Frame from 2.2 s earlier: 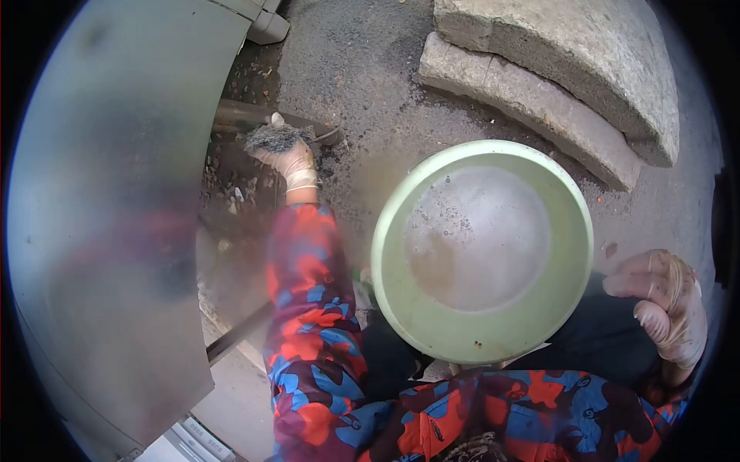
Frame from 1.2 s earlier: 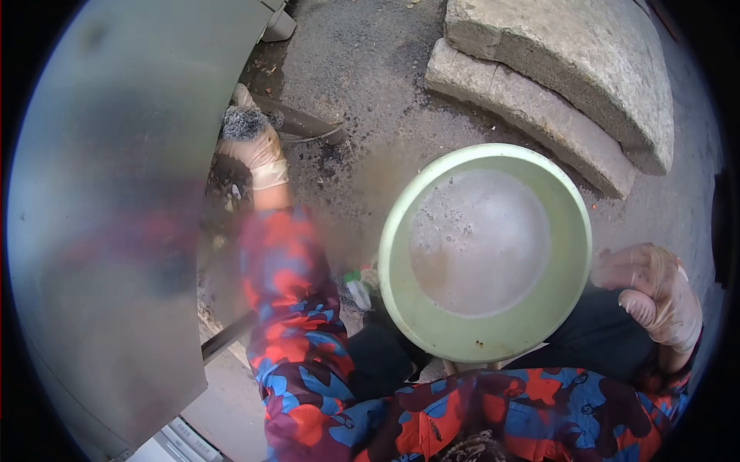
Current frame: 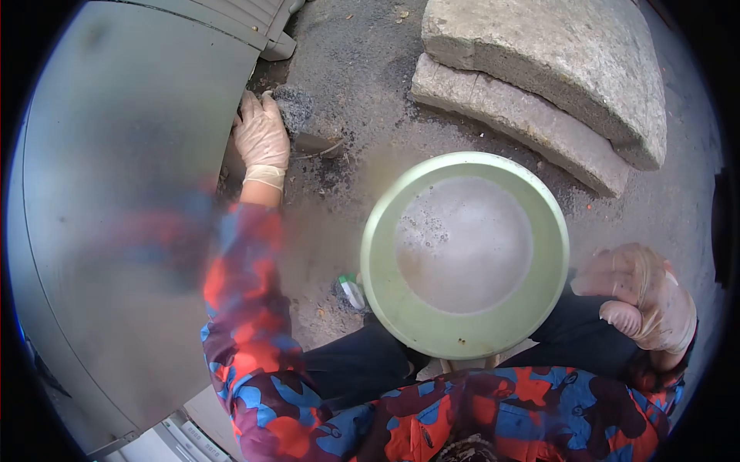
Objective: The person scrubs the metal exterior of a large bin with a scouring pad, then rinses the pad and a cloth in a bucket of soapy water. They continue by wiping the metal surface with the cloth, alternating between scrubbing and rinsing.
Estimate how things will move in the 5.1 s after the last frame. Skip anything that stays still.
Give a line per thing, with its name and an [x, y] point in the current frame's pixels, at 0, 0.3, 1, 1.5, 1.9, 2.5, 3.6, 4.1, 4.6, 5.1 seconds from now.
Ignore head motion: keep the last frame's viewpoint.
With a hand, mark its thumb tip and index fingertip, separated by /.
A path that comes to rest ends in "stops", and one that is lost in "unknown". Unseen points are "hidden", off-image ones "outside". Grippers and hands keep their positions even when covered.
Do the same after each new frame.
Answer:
gray steel wool scouring pad: [289, 110] [297, 121] [330, 152] [320, 129] [333, 157] hidden [271, 155] [269, 152] [245, 158] [240, 153]
left hand: [270, 114]/[267, 95] [278, 126]/[272, 109] [314, 140]/[310, 134] [306, 131]/[302, 126] [316, 150]/[317, 135] [322, 133]/[316, 130] [256, 138]/[265, 126] [273, 142]/[252, 138] [259, 112]/[236, 116] [243, 113]/[228, 121]
right hand: [600, 328]/[591, 289] [595, 337]/[587, 294] [613, 346]/[604, 303] [600, 350]/[598, 309] [591, 357]/[595, 307] [588, 332]/[588, 288] [554, 362]/[557, 316] [557, 349]/[561, 309] [564, 348]/[567, 309] [574, 354]/[572, 317]

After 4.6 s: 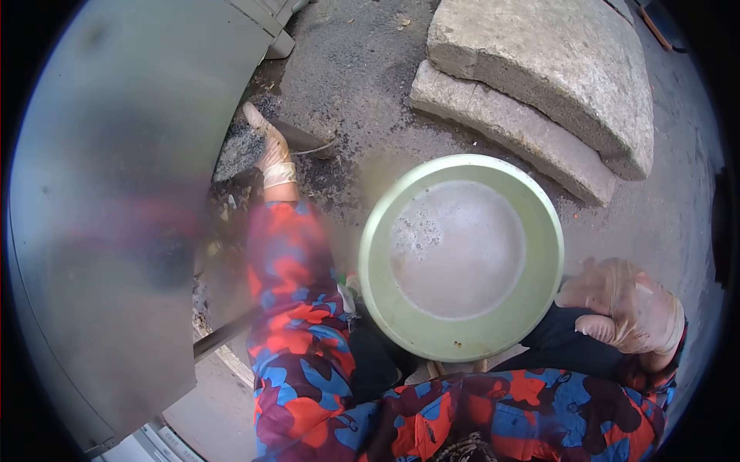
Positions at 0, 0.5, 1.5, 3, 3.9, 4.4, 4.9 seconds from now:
gray steel wool scouring pad: [240, 151] [235, 147] [285, 157] [326, 147] [337, 168] [336, 172] [335, 177]
left hand: [261, 104]/[235, 107] [244, 104]/[225, 113] [294, 135]/[279, 133] [340, 148]/[328, 151] [331, 155]/[329, 142] [331, 140]/[326, 137] [318, 172]/[322, 163]
right hand: [574, 336]/[571, 302] [584, 340]/[577, 309] [563, 317]/[559, 291] [565, 317]/[563, 290] [578, 319]/[574, 289] [578, 318]/[579, 289] [600, 370]/[597, 339]

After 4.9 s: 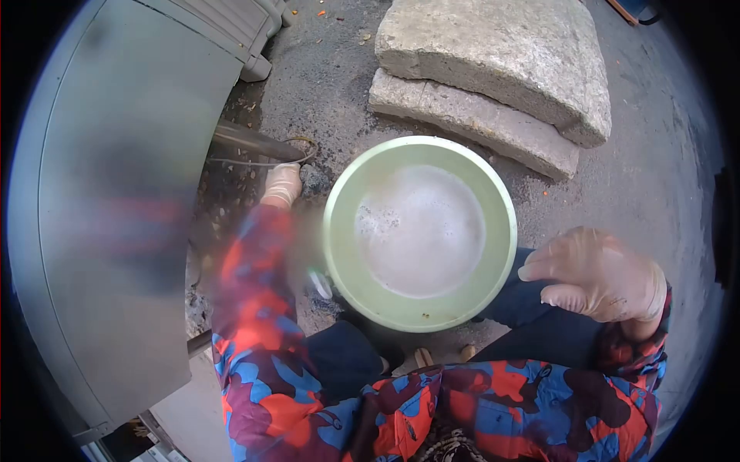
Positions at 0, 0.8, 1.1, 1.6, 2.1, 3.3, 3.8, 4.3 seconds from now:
gray steel wool scouring pad: [306, 178] [405, 296] [427, 266] [428, 248] [406, 220] [403, 248] [414, 238] [411, 253]
left hand: [291, 174]/[295, 167] [406, 312]/[423, 285] [414, 278]/[410, 264] [406, 270]/[407, 254] [393, 256]/[389, 245] [386, 245]/[382, 224] [397, 269]/[391, 239] [407, 253]/[404, 234]
right hand: [543, 308]/[535, 277] [435, 307]/[415, 247] [452, 251]/[440, 238] [436, 233]/[439, 225] [423, 220]/[424, 212] [404, 213]/[401, 208] [428, 222]/[422, 207] [401, 237]/[392, 230]

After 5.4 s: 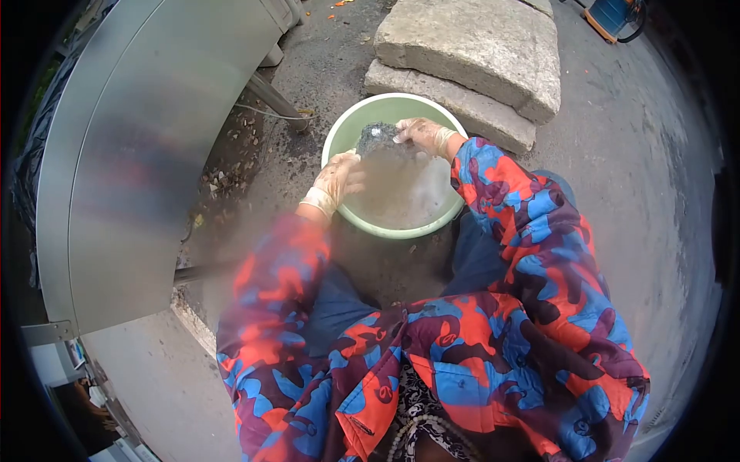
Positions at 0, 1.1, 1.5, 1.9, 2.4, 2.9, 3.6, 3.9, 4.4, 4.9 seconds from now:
gray steel wool scouring pad: [384, 150] [382, 176] [383, 176] [385, 178] [382, 173] [385, 159] [387, 163] [376, 155] [385, 133] [377, 134]
left hand: [357, 157]/[357, 156] [359, 158]/[363, 161] [359, 159]/[362, 162] [358, 159]/[364, 163] [352, 148]/[367, 162] [356, 154]/[361, 147] [371, 160]/[375, 147] [371, 164]/[373, 141] [346, 134]/[349, 134] [338, 137]/[347, 141]
right hand: [394, 143]/[388, 141] [394, 174]/[392, 173] [402, 174]/[398, 171] [401, 180]/[401, 175] [393, 179]/[391, 177] [389, 141]/[380, 142] [383, 149]/[379, 149] [378, 174]/[366, 156] [388, 143]/[384, 124] [377, 136]/[369, 128]

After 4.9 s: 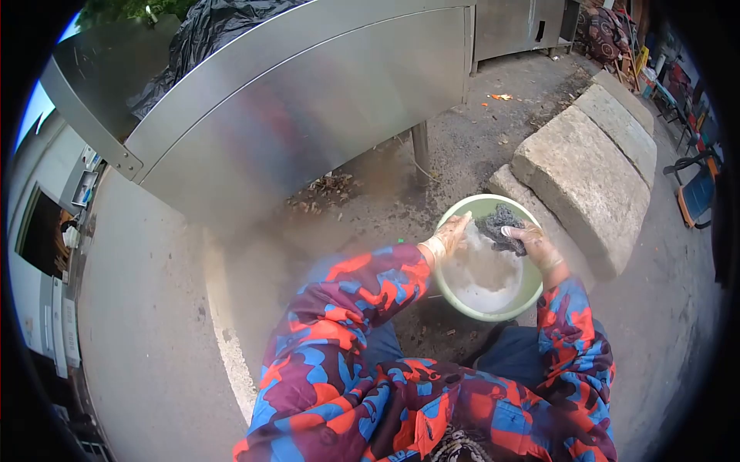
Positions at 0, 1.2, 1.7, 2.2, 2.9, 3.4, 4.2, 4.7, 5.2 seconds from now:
gray steel wool scouring pad: [503, 229] [433, 191] [140, 189] [127, 187] [133, 175] [128, 182] [121, 191] [119, 182] [134, 204]
left hand: [469, 213]/[467, 219] [434, 195]/[423, 161] [145, 179]/[120, 187] [135, 185]/[118, 187] [147, 174]/[137, 157] [147, 167]/[143, 150] [139, 173]/[137, 156] [141, 178]/[141, 159] [155, 200]/[153, 181]
right hand: [505, 231]/[498, 221] [438, 213]/[445, 170] [477, 192]/[470, 188] [476, 200]/[470, 200] [471, 205]/[465, 207] [470, 214]/[466, 217] [470, 214]/[466, 216] [475, 215]/[472, 217] [476, 217]/[471, 220]

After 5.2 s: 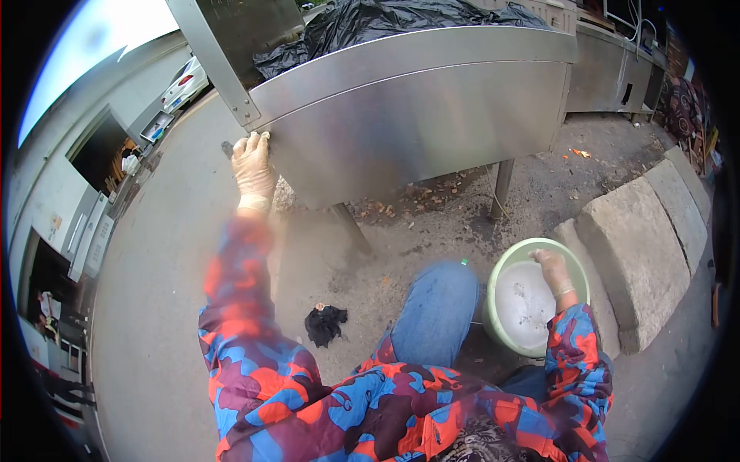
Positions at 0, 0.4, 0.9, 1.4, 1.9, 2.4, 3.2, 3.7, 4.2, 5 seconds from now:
gray steel wool scouring pad: [240, 148] [233, 169] [249, 133] [257, 125] [268, 134] [293, 175] [287, 114] [352, 151] [371, 180] [375, 195]
left hand: [262, 151]/[266, 135] [241, 167]/[242, 157] [255, 136]/[255, 122] [264, 123]/[261, 114] [275, 129]/[270, 120] [298, 177]/[292, 166] [297, 108]/[287, 100] [358, 155]/[357, 144] [386, 191]/[395, 181] [397, 205]/[404, 200]
right hand: [538, 257]/[532, 258] [538, 256]/[532, 259] [531, 258]/[528, 262] [530, 260]/[526, 264] [537, 264]/[532, 266] [535, 268]/[531, 268] [531, 266]/[528, 271] [533, 268]/[531, 272] [528, 271]/[525, 277] [533, 272]/[532, 275]

